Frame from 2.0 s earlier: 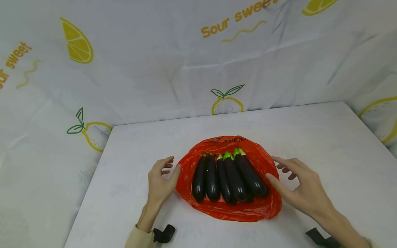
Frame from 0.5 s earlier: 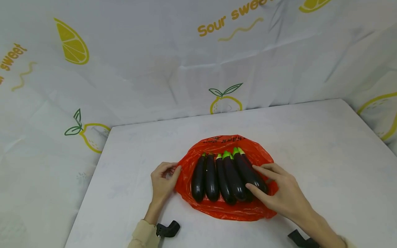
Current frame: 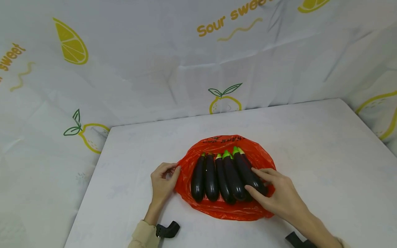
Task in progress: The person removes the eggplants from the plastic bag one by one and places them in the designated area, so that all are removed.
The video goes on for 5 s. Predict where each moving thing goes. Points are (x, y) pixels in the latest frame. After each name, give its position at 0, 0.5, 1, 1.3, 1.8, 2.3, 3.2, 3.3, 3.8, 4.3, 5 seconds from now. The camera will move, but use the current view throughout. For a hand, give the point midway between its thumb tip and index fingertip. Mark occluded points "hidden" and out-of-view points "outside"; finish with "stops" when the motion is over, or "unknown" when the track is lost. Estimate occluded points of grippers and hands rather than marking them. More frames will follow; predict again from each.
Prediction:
dark purple eggplant with green stem: (249, 172) (250, 172) (260, 160) (267, 155) (278, 150) (281, 153) (281, 156) stops
right hand: (253, 180) (258, 178) (268, 171) (277, 165) (289, 161) (290, 161) (290, 165) (290, 165) (290, 165) (291, 166) (293, 162)

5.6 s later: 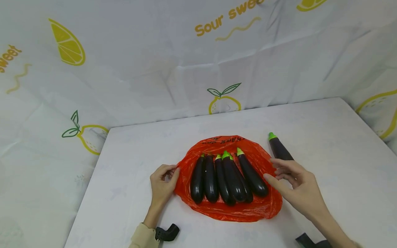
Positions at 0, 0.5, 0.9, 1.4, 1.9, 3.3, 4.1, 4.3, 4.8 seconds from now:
dark purple eggplant with green stem: (233, 178) (233, 178) (233, 178) (233, 177) (233, 177) (237, 174) (248, 169) (254, 167) (265, 161)
right hand: (274, 170) (252, 181) (242, 183) (239, 184) (239, 184) (246, 184) (260, 181) (266, 178) (278, 173)

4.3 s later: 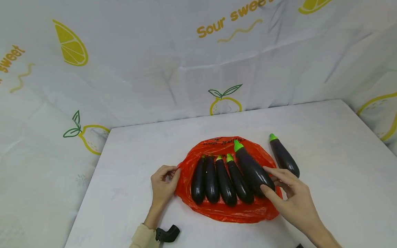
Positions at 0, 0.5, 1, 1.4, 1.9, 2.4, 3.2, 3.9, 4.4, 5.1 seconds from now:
dark purple eggplant with green stem: (254, 168) (266, 162) (277, 159) (285, 157) (295, 154) (299, 152) stops
right hand: (267, 180) (279, 174) (291, 170) (299, 168) (307, 166) (312, 163) (314, 158) (311, 160) stops

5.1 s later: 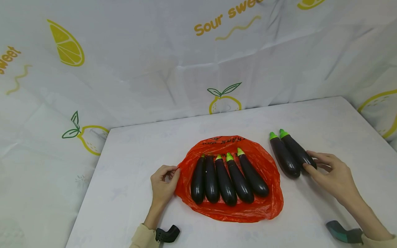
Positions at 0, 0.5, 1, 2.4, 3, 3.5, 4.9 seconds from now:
right hand: (312, 160) (312, 160) (312, 161) (296, 167) (285, 172) (274, 174) (259, 185)

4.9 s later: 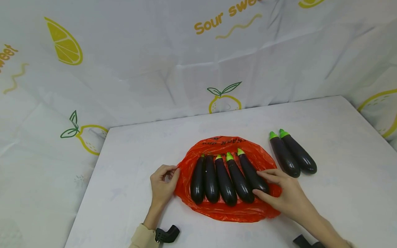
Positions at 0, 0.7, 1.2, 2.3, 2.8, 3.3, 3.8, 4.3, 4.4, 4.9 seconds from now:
dark purple eggplant with green stem: (252, 174) (254, 173) (252, 172) (250, 170) (255, 166) (266, 162) (281, 154) (296, 147) (299, 146) (309, 146)
right hand: (260, 184) (262, 184) (262, 182) (264, 183) (269, 180) (281, 175) (297, 168) (313, 160) (317, 159) (326, 155)

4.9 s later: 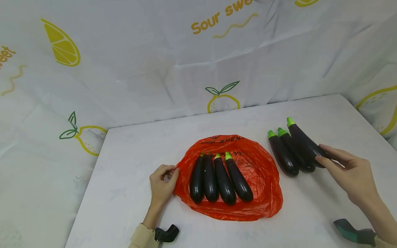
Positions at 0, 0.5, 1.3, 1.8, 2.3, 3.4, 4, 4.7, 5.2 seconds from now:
right hand: (324, 153) (330, 151) (325, 154) (326, 154) (325, 155) (324, 155) (325, 155) (315, 161) (297, 170)

